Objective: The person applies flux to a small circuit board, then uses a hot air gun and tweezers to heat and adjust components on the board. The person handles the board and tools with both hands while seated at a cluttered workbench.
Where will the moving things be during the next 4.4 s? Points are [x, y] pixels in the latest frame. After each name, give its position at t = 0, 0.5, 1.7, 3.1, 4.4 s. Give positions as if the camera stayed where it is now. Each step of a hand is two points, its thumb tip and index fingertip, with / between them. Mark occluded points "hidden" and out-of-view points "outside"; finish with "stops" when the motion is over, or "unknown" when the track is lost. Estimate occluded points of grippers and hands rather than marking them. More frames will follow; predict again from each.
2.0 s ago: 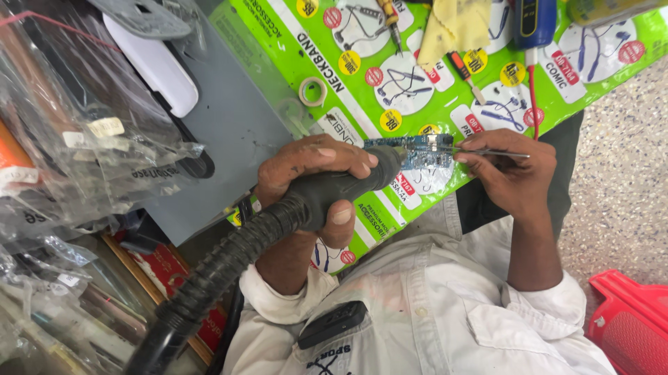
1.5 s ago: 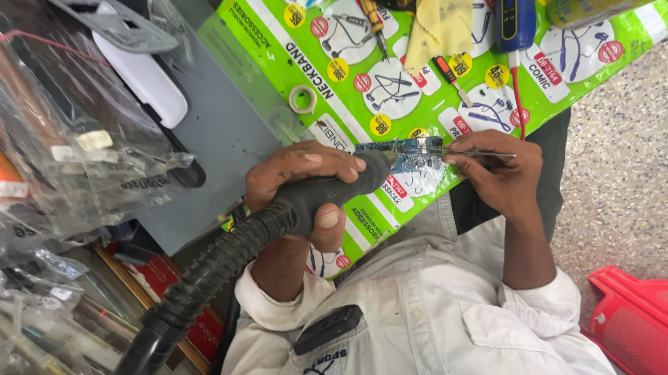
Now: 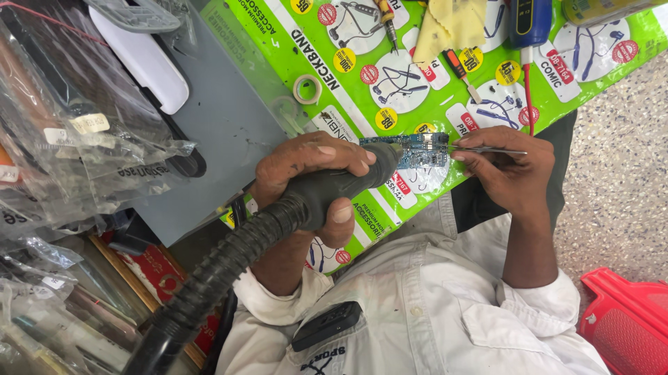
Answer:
left hand: [352, 202]/[320, 150] [362, 199]/[327, 150] [363, 197]/[329, 149] stops

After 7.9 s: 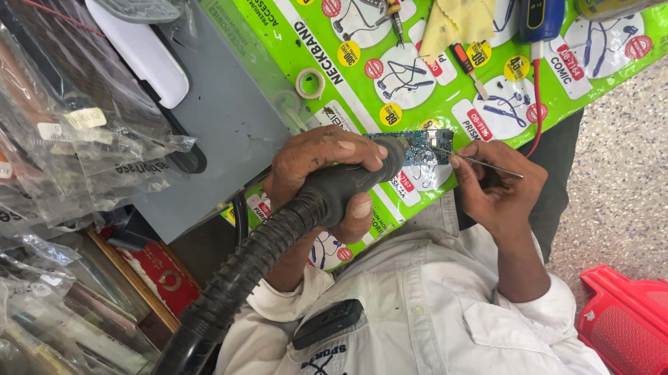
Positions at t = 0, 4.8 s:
right hand: [455, 157]/[467, 152] [469, 152]/[480, 152]

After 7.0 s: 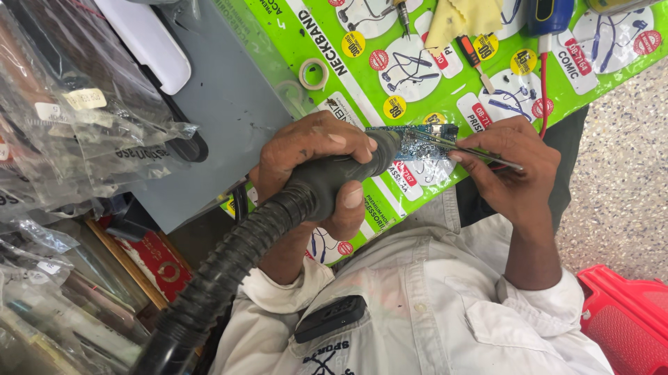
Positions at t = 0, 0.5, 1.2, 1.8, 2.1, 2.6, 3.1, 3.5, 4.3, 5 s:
metal tweezers: [471, 151] [460, 167] [458, 164] [467, 153] [463, 152] [467, 152] [464, 159] [446, 167] [453, 168] [451, 159]
left hand: [365, 180]/[331, 135] [369, 185]/[337, 139] [380, 184]/[347, 143] [376, 185]/[342, 144] [375, 181]/[342, 139] [375, 177]/[341, 136] [370, 176]/[337, 134] [374, 172]/[341, 131] [373, 171]/[340, 130] [358, 167]/[322, 124]
right hand: [453, 153]/[466, 142] [446, 164]/[458, 160] [444, 160]/[457, 157] [448, 155]/[462, 143] [444, 155]/[457, 142] [449, 154]/[462, 140] [445, 160]/[456, 146] [434, 168]/[442, 156] [442, 167]/[452, 160] [438, 160]/[449, 150]

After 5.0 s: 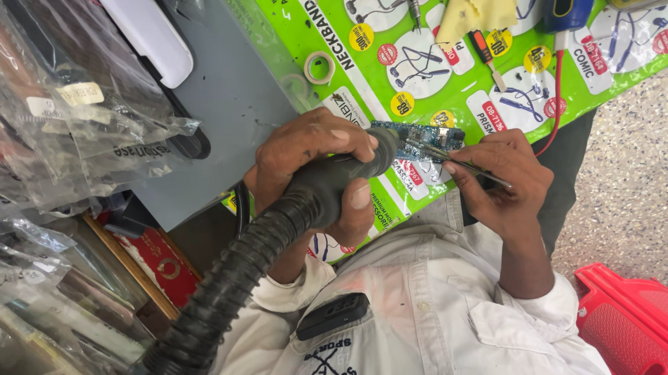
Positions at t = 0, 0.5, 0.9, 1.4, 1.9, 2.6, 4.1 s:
black hot air gun with ribbed hose: [332, 179] [329, 173] [334, 173] [334, 172] [335, 172] [344, 173] [352, 166]
metal tweezers: [461, 164] [462, 164] [464, 164] [466, 163] [465, 165] [481, 158] [482, 157]
left hand: [371, 177]/[334, 133] [372, 172]/[334, 126] [372, 163]/[335, 119] [377, 164]/[340, 122] [378, 166]/[342, 120] [382, 170]/[344, 120] [388, 165]/[356, 118]
right hand: [448, 164]/[460, 154] [447, 165]/[458, 154] [450, 166]/[461, 155] [453, 164]/[463, 151] [453, 165]/[463, 154] [469, 159]/[480, 152] [469, 156]/[480, 151]

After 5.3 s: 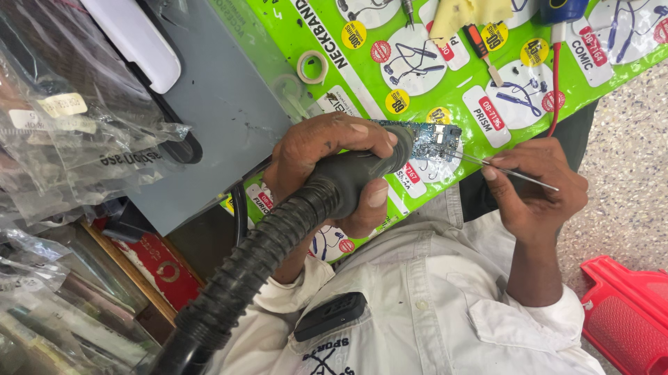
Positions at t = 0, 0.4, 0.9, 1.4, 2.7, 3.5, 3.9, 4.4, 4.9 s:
metal tweezers: [501, 169] [498, 173] [489, 172] [476, 166] [471, 169] [472, 164] [469, 167] [472, 160] [472, 162]
right hand: [485, 163]/[499, 161] [483, 169]/[495, 166] [476, 167]/[489, 163] [462, 164]/[476, 156] [460, 168]/[471, 161] [460, 161]/[472, 155] [459, 165]/[469, 158] [462, 159]/[474, 153] [460, 159]/[471, 153]

